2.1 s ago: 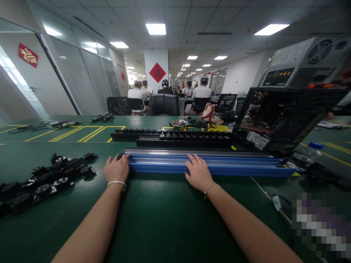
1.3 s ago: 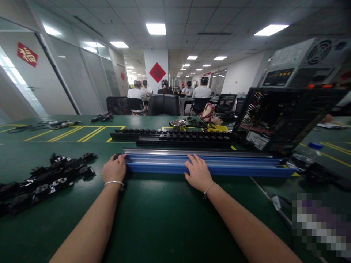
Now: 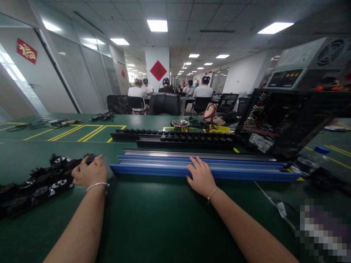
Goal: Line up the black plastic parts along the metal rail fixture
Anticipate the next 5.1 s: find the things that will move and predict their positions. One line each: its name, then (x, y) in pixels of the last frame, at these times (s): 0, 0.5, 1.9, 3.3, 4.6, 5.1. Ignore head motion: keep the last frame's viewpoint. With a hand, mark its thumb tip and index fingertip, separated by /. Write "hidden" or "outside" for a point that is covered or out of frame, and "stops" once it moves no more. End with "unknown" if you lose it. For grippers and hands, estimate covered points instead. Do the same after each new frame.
black plastic socket part: (90, 159) hidden hidden (77, 185) stops
black metal rail with sockets: (185, 142) (185, 142) (186, 138) (199, 182) stops
black plastic socket part: (163, 137) (163, 137) (162, 133) (165, 175) stops
black plastic socket part: (170, 137) (170, 137) (169, 134) (176, 174) stops
black plastic socket part: (177, 137) (177, 137) (176, 134) (188, 174) (186, 175) hidden
left hand: (95, 157)/(88, 159) (82, 165)/(79, 166) (157, 140)/(156, 140) (157, 183)/(156, 184) (171, 191)/(173, 172) (171, 192)/(170, 175)
right hand: (188, 175)/(187, 169) (189, 176)/(186, 168) (184, 178)/(183, 163) (173, 214)/(165, 200) (187, 178)/(184, 168) (180, 187)/(181, 168)

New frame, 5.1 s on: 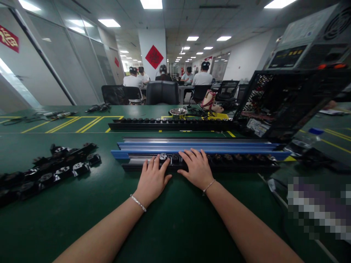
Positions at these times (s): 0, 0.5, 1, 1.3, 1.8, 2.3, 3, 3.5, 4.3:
black plastic socket part: (163, 157) (160, 156) (157, 157) (154, 156) (150, 157) (149, 156) (143, 157) (143, 157) (137, 158)
left hand: (170, 174)/(169, 159) (168, 174)/(166, 159) (166, 173)/(164, 158) (164, 171)/(159, 157) (161, 171)/(155, 157) (159, 169)/(155, 155) (155, 166)/(149, 154) (154, 166)/(150, 154) (149, 164)/(143, 155)

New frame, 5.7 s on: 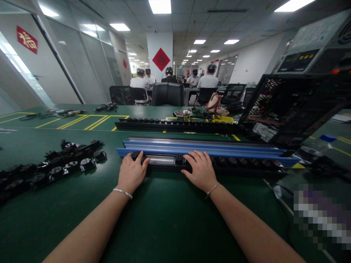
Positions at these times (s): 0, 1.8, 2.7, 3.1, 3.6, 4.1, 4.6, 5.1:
black plastic socket part: (135, 156) (89, 155) hidden hidden hidden hidden hidden hidden
black plastic socket part: (179, 159) (179, 159) (179, 160) (178, 158) (174, 159) (170, 157) (168, 158) (166, 157)
left hand: (147, 160)/(141, 152) (100, 152)/(98, 153) (189, 175)/(187, 158) (185, 175)/(184, 161) (181, 171)/(179, 162) (178, 169)/(175, 162) (175, 168)/(172, 161) (175, 168)/(171, 161)

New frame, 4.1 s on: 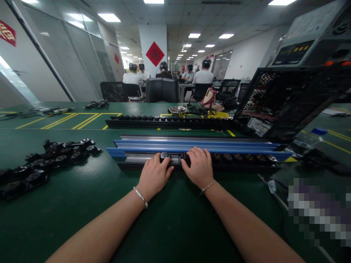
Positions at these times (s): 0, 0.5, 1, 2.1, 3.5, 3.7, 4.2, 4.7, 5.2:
black plastic socket part: (165, 156) (162, 156) (160, 156) stops

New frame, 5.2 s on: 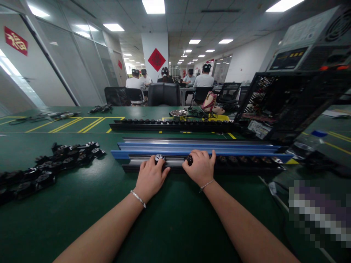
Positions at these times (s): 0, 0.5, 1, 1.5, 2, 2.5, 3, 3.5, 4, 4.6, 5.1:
black plastic socket part: (159, 158) (157, 158) (153, 157) (146, 157) (145, 157) (140, 157) (135, 156) (131, 156) (126, 155) (110, 156) (92, 161)
left hand: (169, 168)/(164, 162) (168, 171)/(164, 157) (165, 169)/(159, 157) (157, 162)/(153, 155) (148, 159)/(143, 157) (143, 158)/(137, 156) (139, 157)/(133, 155) (135, 155)/(129, 154) (132, 155)/(125, 154) (118, 155)/(111, 155) (99, 161)/(92, 162)

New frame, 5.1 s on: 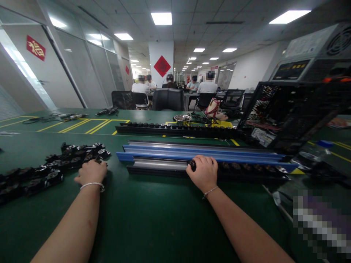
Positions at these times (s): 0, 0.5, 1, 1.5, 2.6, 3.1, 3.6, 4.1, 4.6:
black plastic socket part: (99, 161) (96, 164) (94, 167) stops
black plastic socket part: (193, 164) (193, 165) (189, 164) (187, 166) (185, 164) (183, 164) (181, 164) (179, 164) (177, 165)
left hand: (104, 162)/(98, 163) (104, 156)/(94, 148) (184, 180)/(188, 169) (181, 184)/(191, 172) (182, 181)/(189, 169) (182, 180)/(188, 168) (180, 179)/(186, 168) (179, 178)/(184, 167) (178, 178)/(183, 166)
right hand: (190, 164)/(192, 162) (194, 166)/(193, 161) (197, 166)/(193, 160) (195, 165)/(194, 166) (198, 163)/(197, 163) stops

